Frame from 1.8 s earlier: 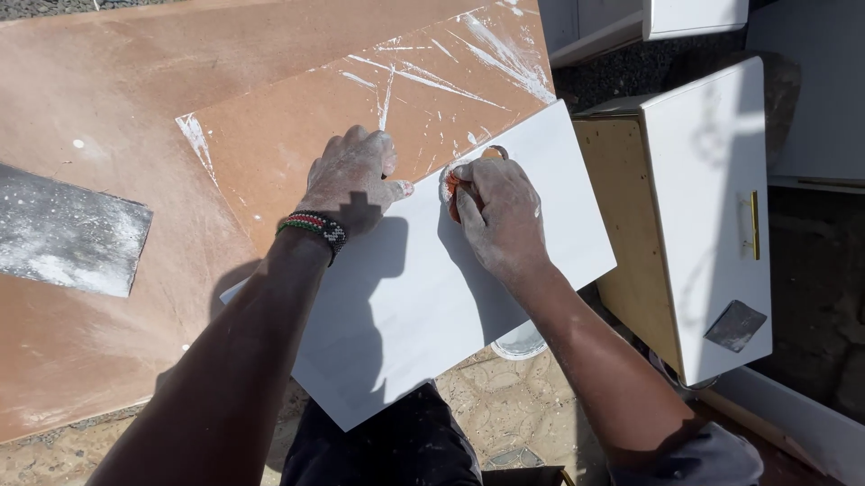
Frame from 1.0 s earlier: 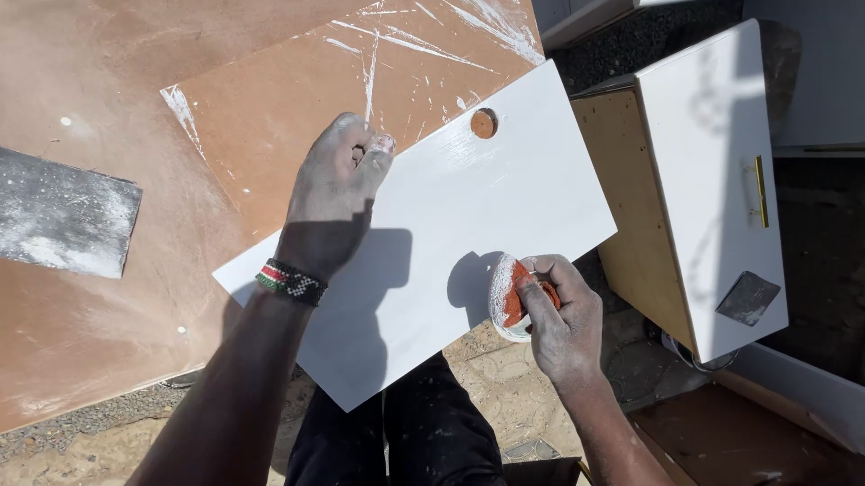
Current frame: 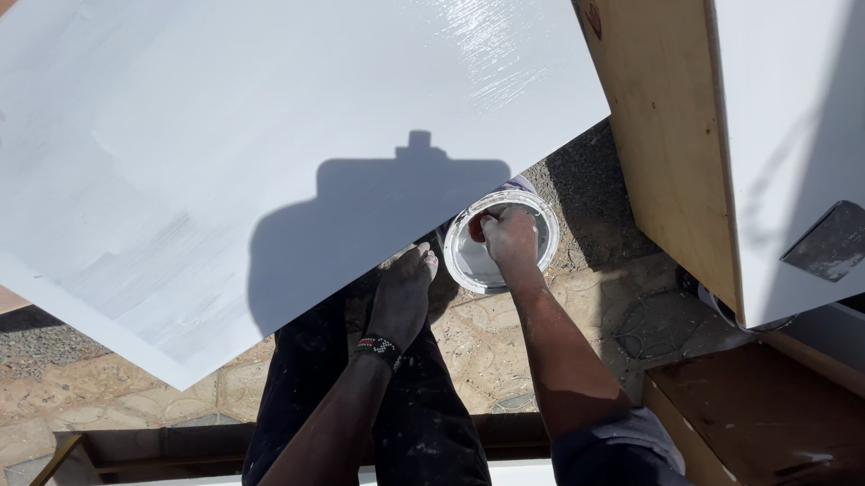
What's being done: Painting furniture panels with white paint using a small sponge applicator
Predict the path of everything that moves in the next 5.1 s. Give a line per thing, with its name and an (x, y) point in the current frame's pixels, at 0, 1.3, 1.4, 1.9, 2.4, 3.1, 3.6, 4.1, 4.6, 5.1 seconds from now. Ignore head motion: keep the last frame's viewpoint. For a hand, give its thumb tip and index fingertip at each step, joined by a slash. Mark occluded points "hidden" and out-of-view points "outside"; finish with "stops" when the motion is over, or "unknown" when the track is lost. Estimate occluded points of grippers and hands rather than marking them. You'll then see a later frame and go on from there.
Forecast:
orange sponge applicator with white paint: (480, 227) (273, 45) (238, 13) outside outside (450, 90) (494, 233) (484, 242) (482, 256) (519, 321)
left hand: (435, 254)/(432, 244) outside outside outside outside outside (417, 320)/(421, 313) (437, 263)/(434, 257) (431, 252)/(440, 250) (380, 389)/(396, 378)
right hand: (489, 221)/(490, 223) (282, 26)/(280, 29) outside outside outside (481, 71)/(485, 64) (493, 240)/(503, 224) (490, 236)/(485, 236) (493, 258)/(489, 251) (489, 284)/(480, 257)

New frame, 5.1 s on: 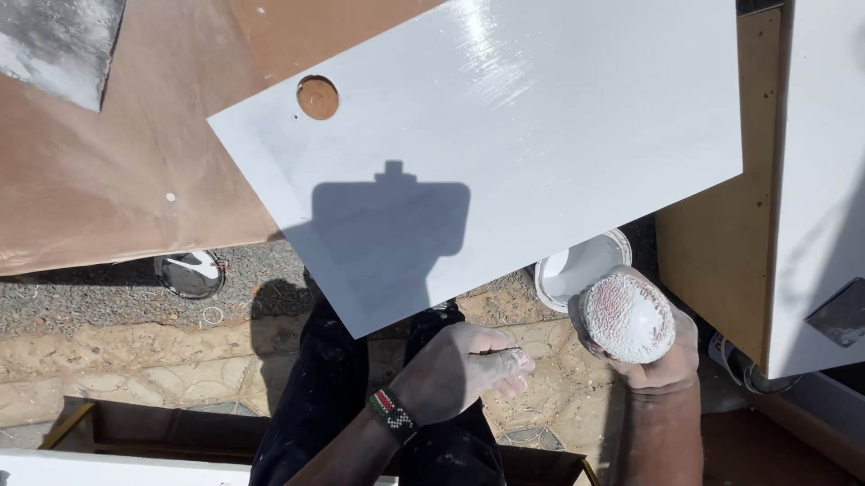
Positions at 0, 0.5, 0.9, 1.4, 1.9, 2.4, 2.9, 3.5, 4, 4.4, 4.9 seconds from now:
orange sponge applicator with white paint: (626, 319) (375, 176) (367, 181) (433, 81) (615, 91) (570, 157) (281, 313) (371, 368) (426, 401) (573, 273) (545, 248)
left hand: (519, 354)/(516, 353) (178, 195)/(222, 200) outside/(63, 152) outside/(9, 139) outside/(86, 172) outside/(97, 215) (39, 279)/(146, 271) (99, 347)/(161, 324) (216, 366)/(281, 367) (495, 340)/(496, 335) (516, 328)/(510, 322)
right hand: (604, 284)/(591, 263) (399, 178)/(402, 154) (377, 184)/(373, 170) (436, 99)/(431, 79) (600, 112)/(597, 89) (559, 170)/(561, 153) (277, 312)/(282, 289) (261, 175)/(271, 180) (421, 380)/(433, 377) (574, 282)/(577, 273) (548, 254)/(552, 238)

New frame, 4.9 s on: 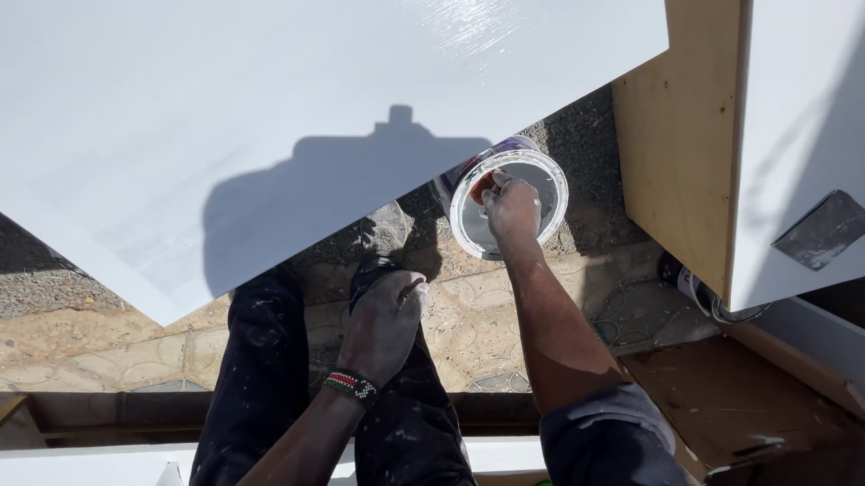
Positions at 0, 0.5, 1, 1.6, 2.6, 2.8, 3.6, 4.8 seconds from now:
orange sponge applicator with white paint: (484, 189) (488, 213) (503, 222) (455, 246) (216, 262) (308, 184) (54, 263) (350, 282)
left hand: (424, 288)/(424, 280) (434, 238)/(434, 221) (446, 240)/(448, 212) (235, 351)/(293, 328) outside outside (50, 280)/(162, 256) (20, 306)/(185, 293)
right hand: (486, 196)/(491, 178) (506, 216)/(501, 201) (506, 246)/(495, 224) (438, 290)/(456, 221) (237, 242)/(250, 228) (313, 195)/(304, 177) (92, 248)/(80, 231) (359, 277)/(374, 267)

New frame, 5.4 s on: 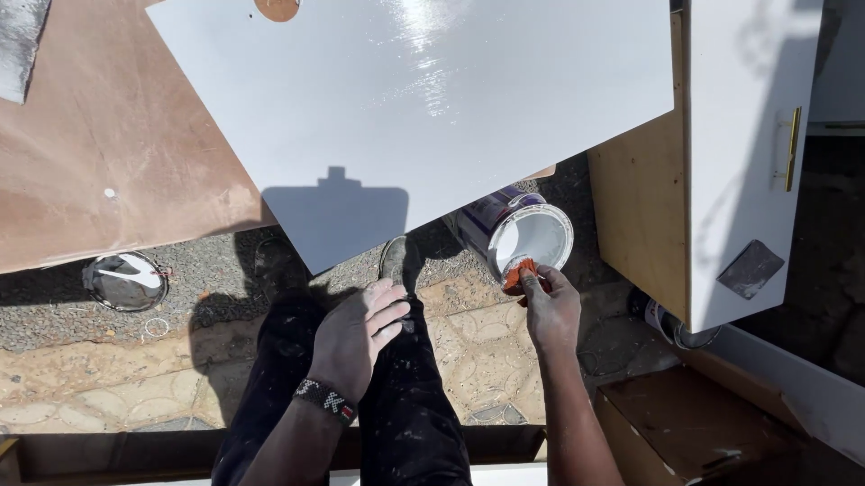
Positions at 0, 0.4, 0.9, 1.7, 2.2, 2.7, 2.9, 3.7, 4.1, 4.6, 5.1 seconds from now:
orange sponge applicator with white paint: (520, 277) (504, 237) (502, 257) (506, 256) (592, 158) (412, 203) (490, 171) (393, 195) (589, 80) (421, 313) (493, 239)
left hand: (368, 287)/(393, 284) (445, 281)/(455, 298) (465, 274)/(465, 269) (463, 258)/(467, 253) (470, 244)/(442, 291) (314, 117)/(348, 170) (283, 79)/(318, 143) (182, 109)/(236, 165) (118, 69)/(175, 132) (405, 257)/(399, 306) (452, 272)/(454, 261)
right hand: (524, 270)/(530, 267) (499, 239)/(502, 228) (509, 250)/(504, 243) (517, 247)/(519, 251) (618, 153)/(589, 147) (440, 199)/(442, 188) (488, 189)/(488, 169) (398, 213)/(401, 193) (606, 87)/(593, 81) (420, 294)/(419, 293) (492, 241)/(498, 230)

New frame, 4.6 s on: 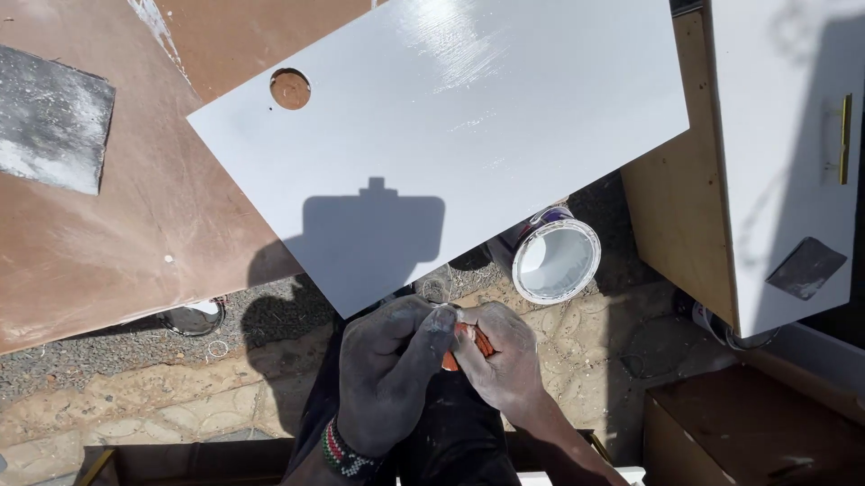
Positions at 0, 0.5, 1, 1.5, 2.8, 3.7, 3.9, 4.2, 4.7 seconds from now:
orange sponge applicator with white paint: (461, 343) (530, 251) (538, 266) (539, 275) (419, 196) (443, 173) (733, 18) (359, 192) outside
left hand: (441, 312)/(439, 355) (490, 295)/(491, 282) (494, 293)/(495, 267) (503, 301)/(500, 262) (251, 140)/(267, 124) (158, 174)/(181, 157) (176, 136)/(194, 125) (137, 117)/(155, 97) (133, 106)/(160, 89)
right hand: (459, 325)/(458, 323) (529, 253)/(535, 241) (546, 266)/(541, 254) (540, 269)/(540, 268) (426, 204)/(426, 187) (451, 176)/(450, 164) (736, 21)/(727, 8) (375, 195)/(378, 190) outside

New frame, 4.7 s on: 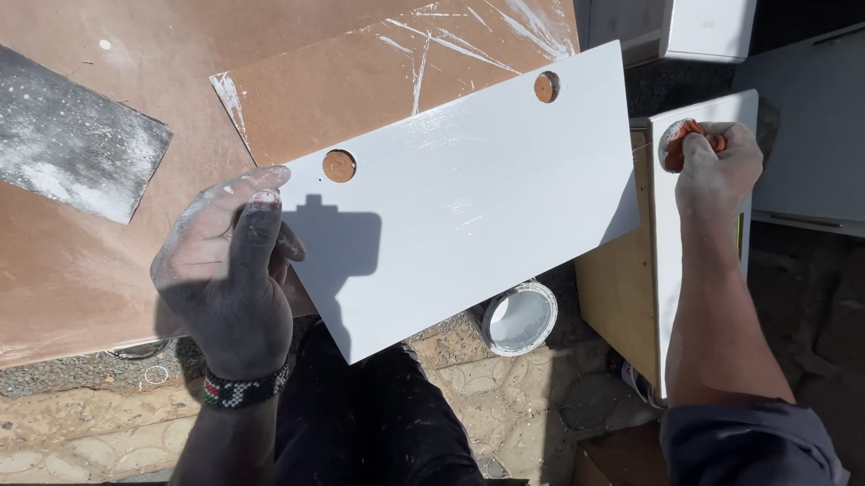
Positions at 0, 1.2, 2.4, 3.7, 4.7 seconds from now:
orange sponge applicator with white paint: (683, 146) (494, 306) (551, 332) (610, 159) hidden
left hand: (263, 197)/(278, 181) (481, 346)/(479, 338) (486, 359)/(500, 342) (213, 136)/(262, 185) (193, 121)/(231, 163)
right hand: (681, 151)/(676, 141) (493, 310)/(496, 299) (556, 317)/(544, 322) (618, 149)/(614, 150) (271, 273)/(276, 269)

